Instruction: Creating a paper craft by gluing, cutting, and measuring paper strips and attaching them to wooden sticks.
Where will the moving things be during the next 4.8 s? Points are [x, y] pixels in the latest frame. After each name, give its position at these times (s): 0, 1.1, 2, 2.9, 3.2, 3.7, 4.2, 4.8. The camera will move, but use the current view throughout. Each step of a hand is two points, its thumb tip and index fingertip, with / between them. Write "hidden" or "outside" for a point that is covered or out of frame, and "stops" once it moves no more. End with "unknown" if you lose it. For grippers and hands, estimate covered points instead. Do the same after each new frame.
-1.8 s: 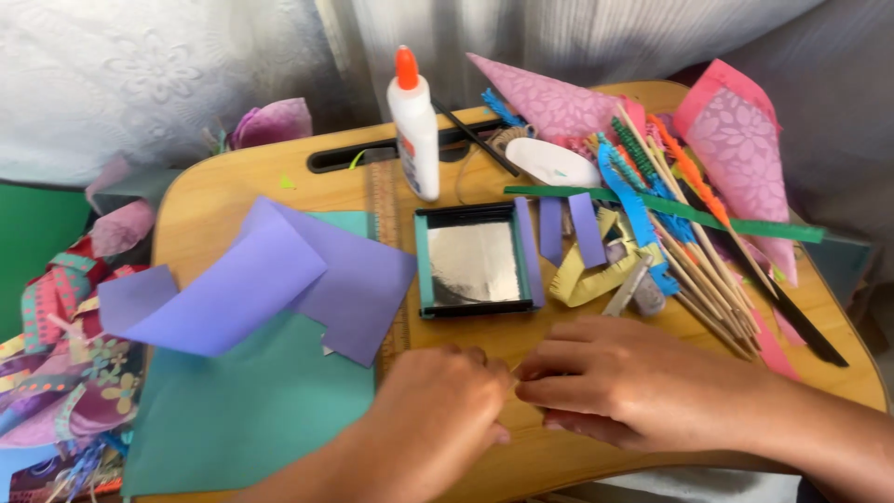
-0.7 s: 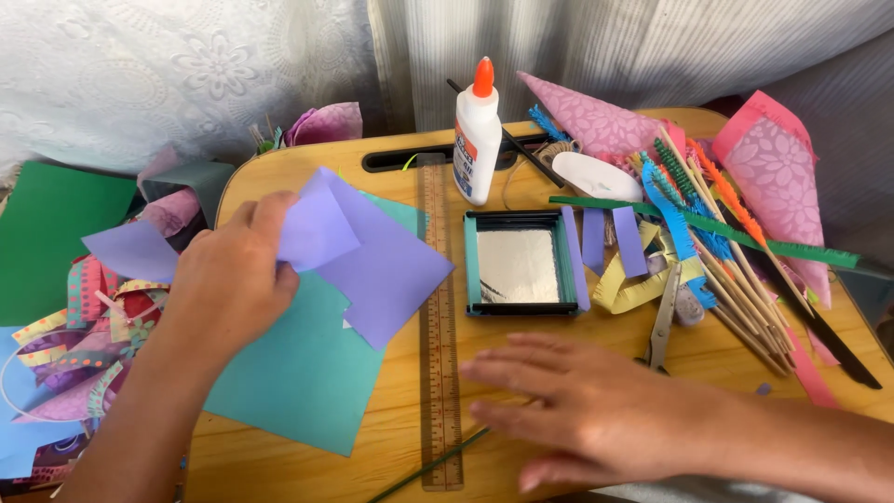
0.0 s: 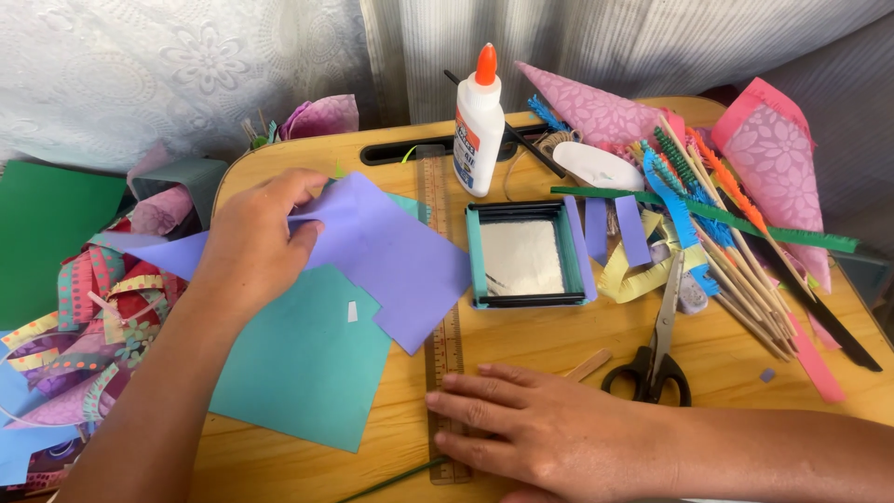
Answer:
purple L-shaped paper sheet: [349, 245] [314, 208] [350, 258] [314, 257] [320, 256] [340, 256] [346, 253] [331, 245]
teal paper sheet: [310, 342] [310, 342] [270, 363] [294, 436] [299, 436] [314, 429] stops
left hand: [315, 228]/[322, 185] [151, 75]/[159, 64] [318, 211]/[358, 197] [313, 207]/[333, 171] [340, 203]/[347, 173] [335, 210]/[361, 163] [352, 115]/[365, 133] [306, 164]/[264, 105]
right hand: [487, 492]/[437, 437] [408, 463]/[385, 360] [414, 468]/[368, 436] [391, 437]/[376, 352] [391, 438]/[379, 350] [395, 438]/[361, 343] [402, 425]/[375, 344] [399, 422]/[374, 341]

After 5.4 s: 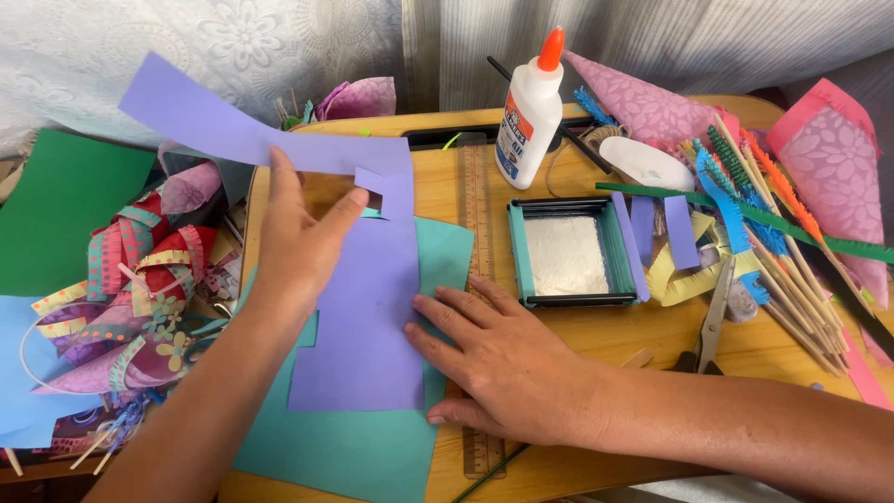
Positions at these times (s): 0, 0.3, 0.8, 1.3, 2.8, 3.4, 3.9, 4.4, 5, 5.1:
purple L-shaped paper sheet: [372, 240] [365, 223] [156, 260] [376, 344] [391, 379] [394, 385] [372, 385] [372, 405] [377, 373] [377, 373]
teal paper sheet: [346, 422] [351, 444] [355, 365] [342, 338] stops
clear plastic ruler: [479, 261] [479, 261] [479, 261] [479, 261] [479, 293] [463, 286] [437, 298] [440, 295] stops
thin dark green stick: [492, 472] [492, 472] [492, 472] [492, 472] [492, 472] [492, 472] [492, 472] [492, 472] [554, 485] [552, 493]
left hand: [359, 191]/[274, 152] [310, 147]/[275, 115] [141, 169]/[186, 124] [379, 300]/[386, 237] [430, 293]/[435, 278] [429, 300]/[431, 278] [401, 286]/[430, 238] [409, 282]/[421, 247] [555, 501]/outside [475, 498]/outside
right hand: [428, 421]/[408, 329] [427, 430]/[417, 343] [437, 416]/[424, 337] [446, 422]/[436, 348] [474, 396]/[478, 410] [482, 390]/[486, 403] [428, 426]/[441, 420] [429, 423]/[419, 416] [441, 404]/[410, 386] [442, 401]/[411, 386]

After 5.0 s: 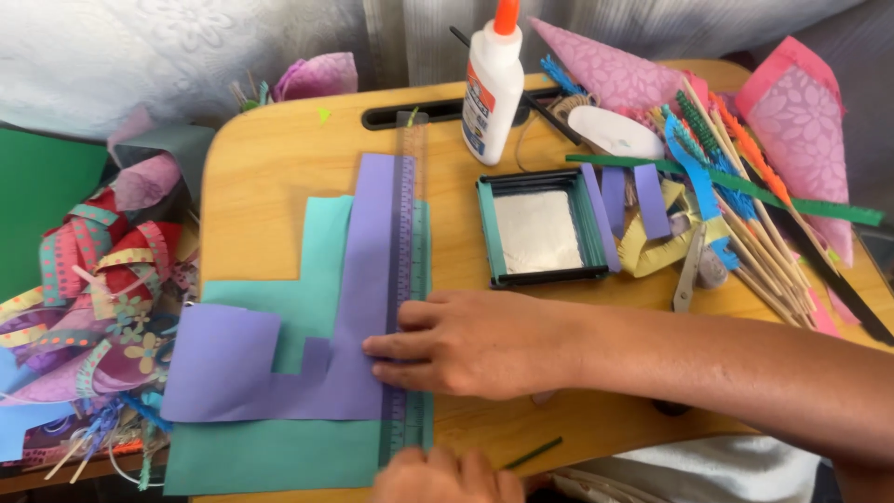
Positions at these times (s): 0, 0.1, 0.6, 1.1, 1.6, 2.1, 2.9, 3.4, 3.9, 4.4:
thin dark green stick: [528, 456] [529, 463] [432, 366] [288, 222] [350, 242] [351, 239] [368, 253] stops
left hand: [532, 471]/[482, 498] [456, 474]/[456, 485] [429, 474]/[407, 449] [358, 165]/[392, 172] [381, 235]/[398, 199] [390, 222]/[394, 201] [385, 226]/[409, 205] [385, 224]/[409, 204] [400, 225]/[409, 204] [400, 226]/[411, 201]
right hand: [409, 384]/[378, 369] [410, 381]/[379, 368] [416, 380]/[378, 369] [424, 374]/[388, 365] [423, 341]/[420, 212] [419, 345]/[416, 210] [419, 350]/[419, 198] stops

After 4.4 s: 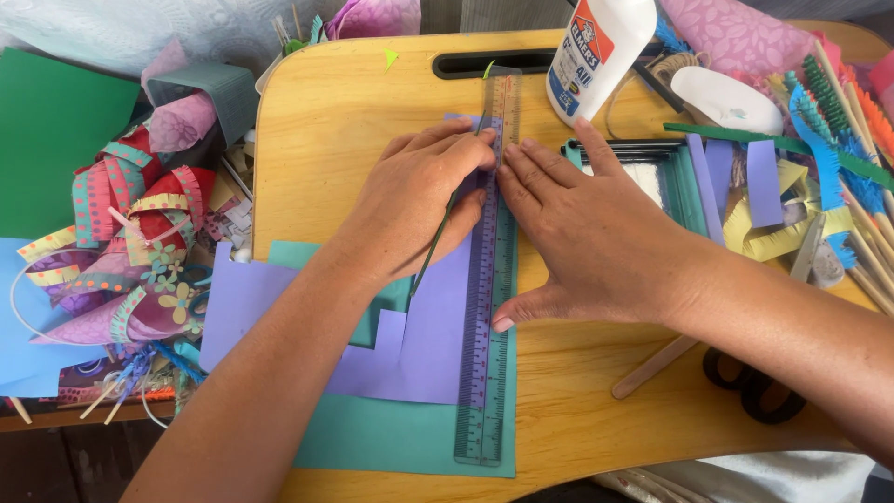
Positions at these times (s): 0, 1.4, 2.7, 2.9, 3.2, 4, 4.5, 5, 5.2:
thin dark green stick: [443, 221] [441, 223] [428, 225] [411, 186] [414, 119] [437, 87] [444, 174] [446, 210] [443, 246]
left hand: [475, 193]/[491, 165] [478, 192]/[489, 169] [490, 163]/[499, 133] [466, 121]/[482, 99] [485, 111]/[482, 108] [475, 110]/[471, 116] [474, 137]/[473, 143] [464, 164]/[457, 178] [469, 179]/[453, 207]

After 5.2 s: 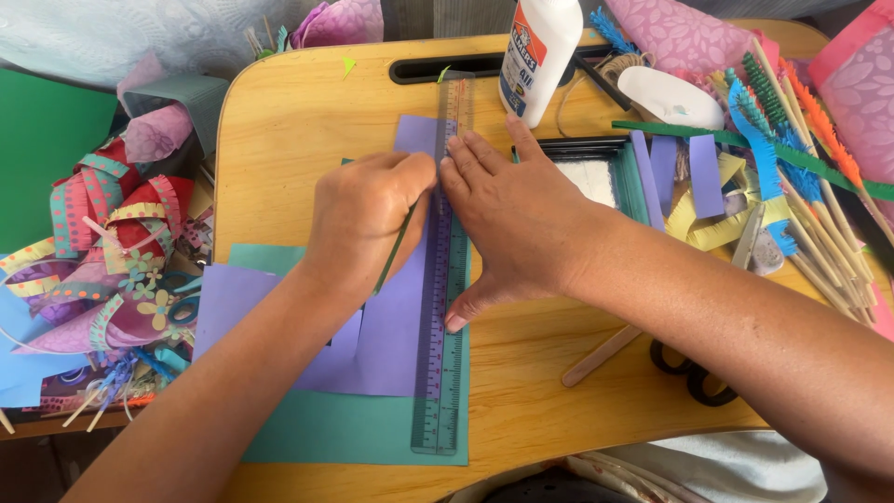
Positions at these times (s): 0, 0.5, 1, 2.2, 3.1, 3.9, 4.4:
thin dark green stick: [398, 243] [386, 364] [386, 473] [502, 341] [652, 291] [595, 327] [595, 327]
black-handled scissors: [740, 258] [740, 258] [740, 258] [740, 258] [722, 327] [447, 183] [326, 134]
left hand: [416, 178]/[399, 205] [405, 273]/[403, 287] [415, 363]/[412, 378] [483, 415]/[501, 316] [671, 378]/[668, 390] [452, 228]/[424, 193] [369, 150]/[360, 160]
right hand: [451, 337]/[443, 155] [450, 336]/[443, 155] [448, 340]/[443, 155] [569, 249]/[558, 161] [777, 313]/[742, 310] [445, 129]/[449, 130] [425, 136]/[390, 98]

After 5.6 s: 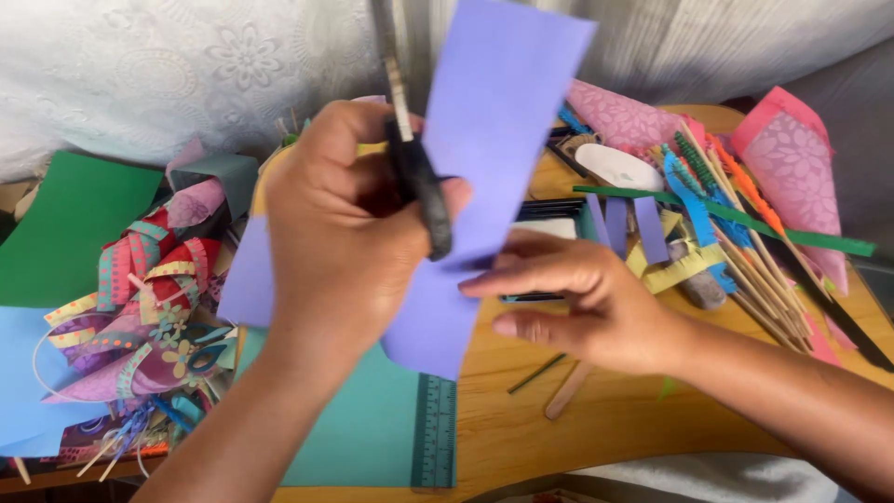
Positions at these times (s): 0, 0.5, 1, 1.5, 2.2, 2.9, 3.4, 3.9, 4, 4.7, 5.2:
purple L-shaped paper sheet: [447, 272] [616, 286] [672, 258] [674, 254] [662, 262] [662, 261] [658, 262] [653, 266] [654, 265] [653, 272] [651, 275]
black-handled scissors: [405, 140] [566, 205] [595, 437] [604, 415] [619, 382] [628, 378] [617, 380] [614, 379] [612, 379] [634, 371] [623, 378]
left hand: [468, 195]/[424, 144] [631, 300]/[601, 234] [585, 453]/[582, 464] unknown
right hand: [496, 326]/[465, 289] [664, 320]/[672, 255] [761, 295]/[781, 166] [765, 291]/[790, 162] [734, 300]/[755, 193] [733, 299]/[754, 191] [728, 304]/[751, 197] [723, 307]/[747, 200] [725, 306]/[748, 201] [736, 308]/[759, 203] [734, 307]/[756, 206]

